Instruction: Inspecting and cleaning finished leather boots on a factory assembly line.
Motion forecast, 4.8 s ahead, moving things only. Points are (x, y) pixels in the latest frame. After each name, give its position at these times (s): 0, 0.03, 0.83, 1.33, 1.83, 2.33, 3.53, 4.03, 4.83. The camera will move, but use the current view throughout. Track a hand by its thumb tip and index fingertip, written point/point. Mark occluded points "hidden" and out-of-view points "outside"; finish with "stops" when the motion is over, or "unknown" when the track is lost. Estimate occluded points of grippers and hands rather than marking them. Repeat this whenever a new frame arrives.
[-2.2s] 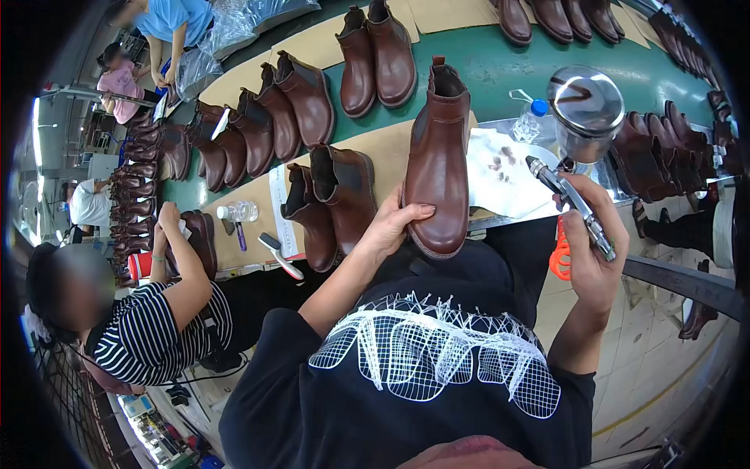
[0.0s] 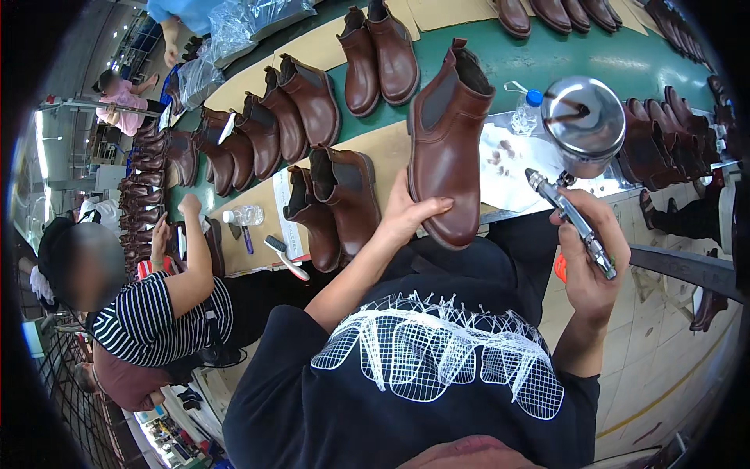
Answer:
brown leather ankle boot: (448, 150) (449, 151) (453, 91) outside stops
brown leather ankle boot: (395, 56) (395, 56) (395, 56) (395, 56) (395, 56) (415, 40) (422, 132) stops
metal spray gun with cup: (572, 170) (573, 169) (587, 168) (610, 158) (606, 150) (593, 171) (547, 147) (582, 146) (572, 172)
left hand: (445, 200)/(431, 163) (450, 200)/(429, 162) (456, 141)/(428, 118) (478, 16)/(455, 20) (421, 72)/(410, 67) (420, 57)/(424, 72) (355, 182)/(400, 154) unknown
right hand: (558, 228)/(562, 198) (559, 227)/(564, 197) (578, 228)/(578, 192) (607, 190)/(602, 175) (584, 192)/(586, 152) (576, 219)/(570, 175) (538, 235)/(540, 183) (569, 210)/(569, 176) (559, 222)/(554, 197)

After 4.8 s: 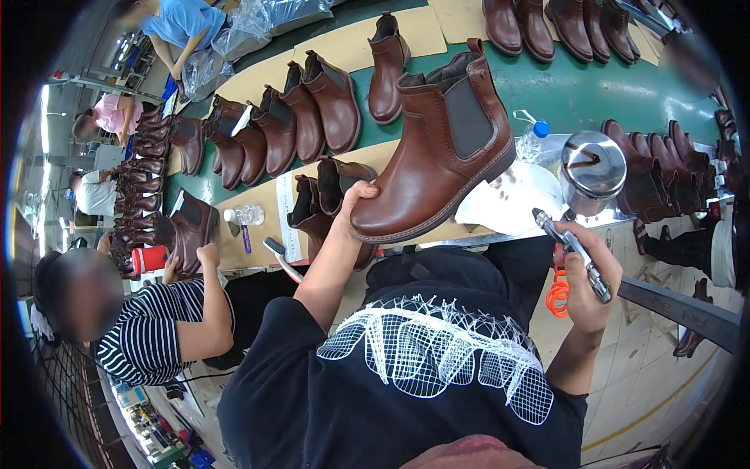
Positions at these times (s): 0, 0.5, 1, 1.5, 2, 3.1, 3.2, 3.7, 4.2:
brown leather ankle boot: (436, 152) (435, 150) (434, 143) (443, 127) (447, 80) (465, 17) stops
brown leather ankle boot: (387, 70) (387, 70) (387, 70) (387, 70) (387, 70) (406, 60) (400, 59) (411, 49) (408, 67)
metal spray gun with cup: (580, 209) (574, 210) (588, 200) (583, 194) (583, 192) (568, 189) (560, 189) (575, 207) (574, 216)
left hand: (366, 191)/(411, 168) (360, 190)/(406, 168) (422, 188)/(414, 158) (437, 193)/(401, 146) (444, 110)/(430, 98) (400, 85)/(396, 95) (409, 79)/(410, 84) (391, 107)/(395, 94) (406, 136)/(424, 105)
right hand: (565, 253)/(561, 229) (557, 255)/(559, 227) (573, 245)/(568, 213) (567, 240)/(563, 207) (572, 231)/(566, 205) (556, 222)/(548, 204) (551, 225)/(543, 206) (562, 248)/(554, 220) (557, 261)/(549, 226)

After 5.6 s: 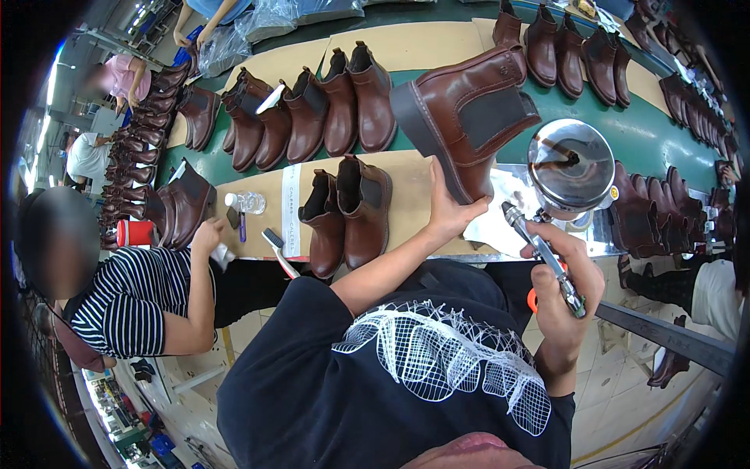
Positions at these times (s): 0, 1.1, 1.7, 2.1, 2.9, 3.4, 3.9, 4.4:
brown leather ankle boot: (463, 123) (457, 125) (464, 130) (463, 152) (475, 173) (475, 167) (473, 152) (519, 162)
metal spray gun with cup: (554, 211) (552, 209) (613, 205) (633, 220) (601, 227) (599, 222) (579, 234) (591, 223)
left hand: (486, 199)/(453, 154) (475, 207)/(451, 165) (473, 216)/(454, 168) (442, 200)/(449, 174) (399, 174)/(462, 173) (398, 175)/(453, 167) (391, 169)/(446, 166) (405, 181)/(461, 173)
right hand: (527, 269)/(536, 231) (524, 271)/(536, 232) (586, 245)/(590, 219) (617, 265)/(613, 228) (581, 275)/(579, 236) (579, 272)/(576, 239) (561, 283)/(563, 251) (565, 274)/(569, 240)

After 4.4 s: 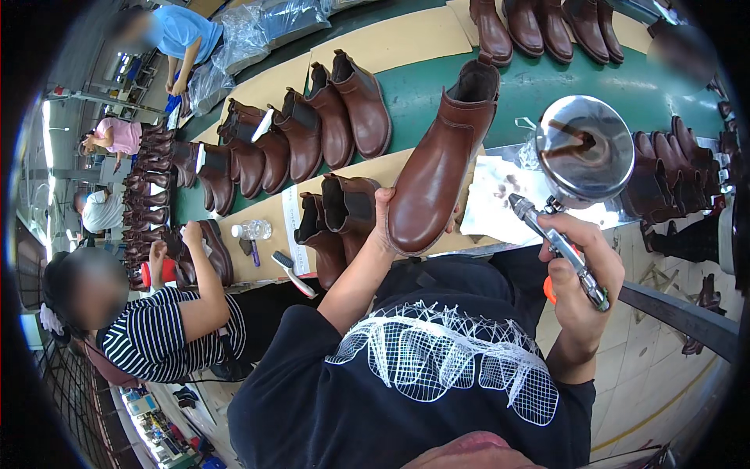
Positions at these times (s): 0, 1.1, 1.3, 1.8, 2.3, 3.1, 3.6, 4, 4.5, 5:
brown leather ankle boot: (445, 158) (443, 24) (457, 32) stops
brown leather ankle boot: (362, 106) (362, 106) (362, 106) (368, 99) (384, 90) (345, 71) (414, 175) (415, 185) (413, 179) (422, 178)
metal spray gun with cup: (568, 202) (555, 190) (560, 194) (535, 228) (528, 242) (562, 223) (584, 203) (578, 208) (546, 223) (553, 228)
left hand: (385, 187)/(444, 169) (433, 57)/(455, 67) (442, 84)/(446, 91) (385, 124)/(357, 138) (395, 117)/(373, 125) (335, 127)/(406, 84) (358, 197)/(438, 190) (359, 202)/(436, 192) (353, 201)/(432, 197) (350, 203)/(430, 195)
right hand: (543, 263)/(548, 224) (550, 232)/(543, 210) (557, 231)/(547, 213) (532, 268)/(521, 241) (523, 282)/(515, 257) (549, 265)/(543, 239) (564, 286)/(565, 225) (550, 276)/(554, 228) (530, 291)/(534, 255) (538, 285)/(542, 253)

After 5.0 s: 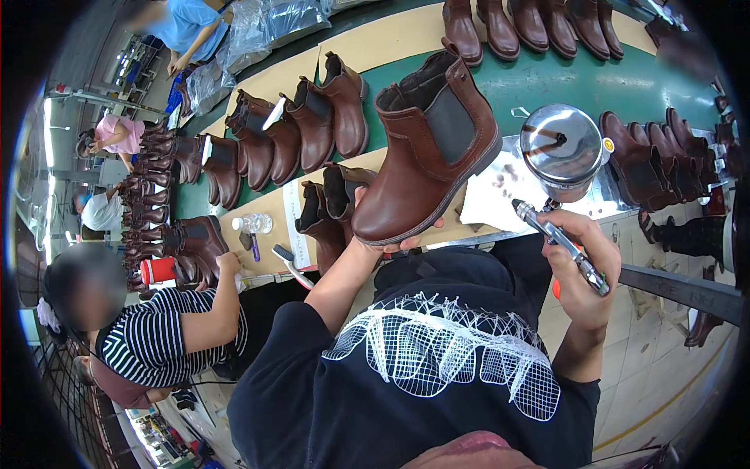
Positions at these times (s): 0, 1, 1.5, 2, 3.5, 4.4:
brown leather ankle boot: (428, 155) (440, 165) (434, 162) (432, 151) (447, 200) (447, 200)
metal spray gun with cup: (558, 197) (590, 164) (590, 147) (557, 177) (583, 179) (584, 165)
left hand: (355, 186)/(434, 179) (366, 190)/(434, 180) (371, 186)/(427, 180) (365, 188)/(436, 176) (420, 241)/(438, 210) (426, 232)/(434, 201)
right hand: (547, 254)/(548, 223) (568, 222)/(573, 192) (578, 191)/(573, 166) (550, 227)/(550, 206) (580, 200)/(601, 188) (501, 210)/(505, 179)

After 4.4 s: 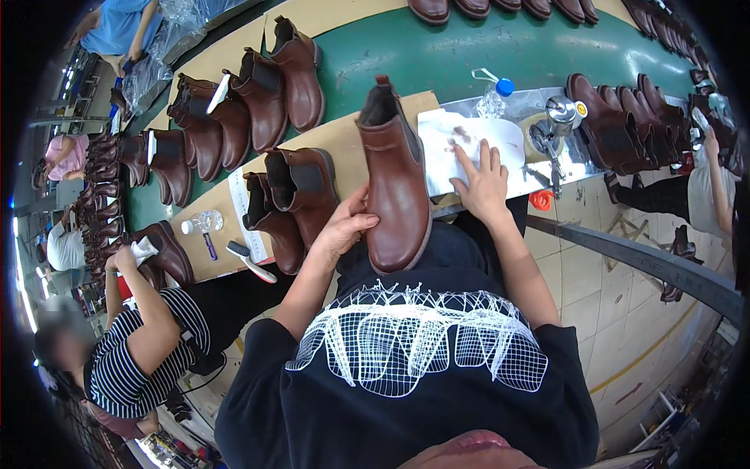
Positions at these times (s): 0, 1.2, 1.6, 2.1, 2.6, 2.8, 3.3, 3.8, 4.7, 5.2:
brown leather ankle boot: (395, 182) (384, 191) (385, 192) (385, 192) (387, 190) (387, 191) (389, 189) (385, 188) (396, 108) (388, 60)
small brown rubber pad: hidden (465, 167) (471, 150) (388, 145) (390, 146) (408, 145) (426, 148) (461, 156) (467, 159) (467, 159)
left hand: (376, 219)/(382, 179) (364, 131)/(363, 138) (369, 129)/(365, 143) (371, 124)/(383, 129) (377, 122)/(389, 130) (382, 122)/(393, 131) (384, 121)/(392, 133) (335, 184)/(324, 162) (396, 169)/(357, 134) (395, 83)/(382, 75)
right hand: (458, 180)/(461, 147) (475, 172)/(482, 139) (467, 154)/(467, 128) (400, 148)/(392, 137) (408, 149)/(395, 136) (416, 150)/(405, 136) (430, 154)/(424, 140) (462, 157)/(464, 136) (567, 200)/(578, 192) (543, 183)/(553, 174)

